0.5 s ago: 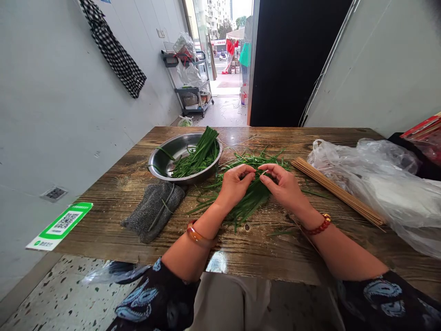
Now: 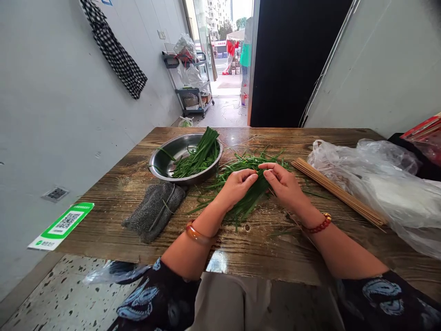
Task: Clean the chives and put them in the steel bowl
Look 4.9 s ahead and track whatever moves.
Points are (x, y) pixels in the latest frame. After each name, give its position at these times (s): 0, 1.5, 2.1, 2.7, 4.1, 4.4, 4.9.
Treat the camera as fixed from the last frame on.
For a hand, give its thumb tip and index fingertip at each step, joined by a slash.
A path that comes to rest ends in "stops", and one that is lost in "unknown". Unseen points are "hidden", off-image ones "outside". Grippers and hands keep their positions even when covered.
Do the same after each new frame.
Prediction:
aligned bunch of green chives: (249, 197) (246, 200) (256, 219) (253, 217) stops
single bamboo skewer: (293, 219) (286, 227) (287, 278) stops
loose tangle of chives: (255, 164) (255, 164) (255, 164) (255, 164) (255, 164) (255, 164) (266, 174)
left hand: (258, 175)/(260, 181) (262, 179)/(249, 190) (272, 204)/(274, 206) (247, 173)/(251, 174) (252, 172)/(253, 172) (251, 168)/(252, 171) (252, 168)/(250, 168)
right hand: (263, 172)/(258, 170) (271, 169)/(270, 183) (276, 167)/(272, 169) (280, 169)/(274, 164) (265, 174)/(257, 172) (255, 185)/(247, 181) (286, 161)/(281, 161)

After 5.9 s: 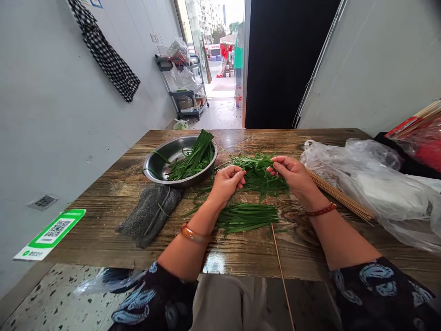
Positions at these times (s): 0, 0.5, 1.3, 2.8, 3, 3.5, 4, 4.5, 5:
loose tangle of chives: (260, 174) (258, 174) (252, 170) stops
left hand: (247, 172)/(246, 175) (248, 172)/(245, 175) (247, 171)/(245, 174) (251, 176)/(252, 179) (251, 176)/(252, 178) (251, 178)/(253, 179) (252, 180)/(252, 183) (252, 180)/(250, 183) (253, 179)/(254, 182)
right hand: (272, 164)/(270, 163) (271, 169)/(270, 168) (271, 170)/(266, 165) (258, 177)/(257, 177) (257, 178)/(255, 180) (258, 175)/(258, 179) (257, 175)/(255, 181) (257, 175)/(254, 182) (260, 173)/(257, 176)

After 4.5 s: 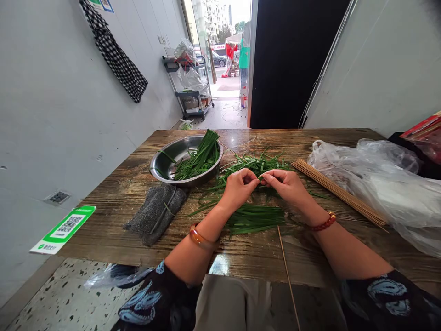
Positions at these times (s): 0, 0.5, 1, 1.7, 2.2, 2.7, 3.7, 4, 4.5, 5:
left hand: (258, 181)/(256, 184) (259, 180)/(260, 183) (252, 174)/(252, 177) (253, 175)/(252, 177) (251, 171)/(252, 174) (256, 177)/(258, 179) (260, 178)/(262, 183) (261, 181)/(262, 183) (259, 181)/(261, 183) (258, 181)/(258, 184)
right hand: (263, 176)/(260, 183) (266, 174)/(263, 177) (278, 185)/(274, 185) (278, 185)/(276, 186) (269, 182)/(266, 184) (262, 184)/(258, 180) (261, 177)/(263, 177) (262, 176)/(265, 177) (262, 179)/(260, 178) (262, 178)/(262, 179)

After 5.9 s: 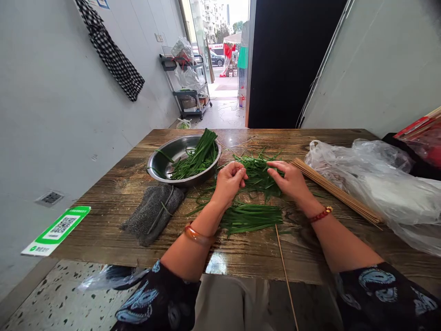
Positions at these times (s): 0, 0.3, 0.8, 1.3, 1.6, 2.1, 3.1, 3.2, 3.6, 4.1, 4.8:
right hand: (269, 170)/(266, 164) (285, 158)/(282, 153) (268, 176)/(267, 169) (274, 171)/(272, 168) (272, 172)/(270, 166) (266, 178)/(262, 178) (278, 167)/(276, 171) (279, 167)/(276, 168) (262, 177)/(260, 167) (274, 166)/(272, 159) (268, 171)/(263, 170)

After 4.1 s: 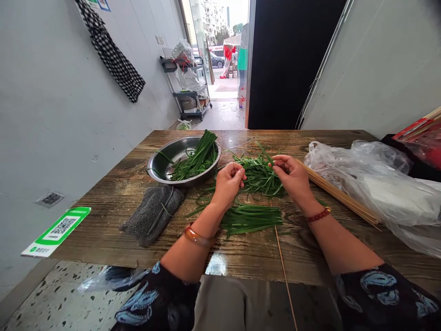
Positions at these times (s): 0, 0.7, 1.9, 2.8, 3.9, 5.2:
left hand: (247, 170)/(244, 173) (249, 169)/(246, 171) (257, 182)/(257, 186) (252, 175)/(250, 178) (246, 172)/(245, 175) (258, 178)/(258, 183)
right hand: (273, 167)/(272, 160) (268, 172)/(263, 171) (264, 173)/(263, 172) (269, 168)/(267, 166) (271, 173)/(266, 172) (260, 176)/(259, 176)

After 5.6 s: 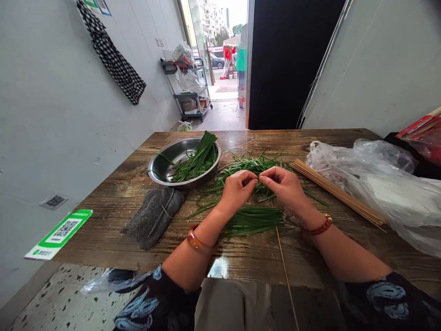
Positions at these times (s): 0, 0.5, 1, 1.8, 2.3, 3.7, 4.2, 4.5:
few chive leaves: (248, 198) (237, 190) (238, 191) (239, 191) (244, 191) (239, 192) (253, 187) (253, 188)
left hand: (257, 181)/(258, 183) (247, 172)/(246, 175) (249, 174)/(249, 176) (250, 175)/(250, 178) (256, 179)/(257, 182) (246, 173)/(247, 174) (259, 178)/(255, 180) (262, 179)/(257, 181)
right hand: (259, 178)/(260, 180) (280, 164)/(278, 166) (277, 179)/(272, 180) (273, 170)/(271, 168) (267, 180)/(260, 168) (263, 182)/(258, 179) (260, 179)/(259, 175) (260, 180)/(263, 171)

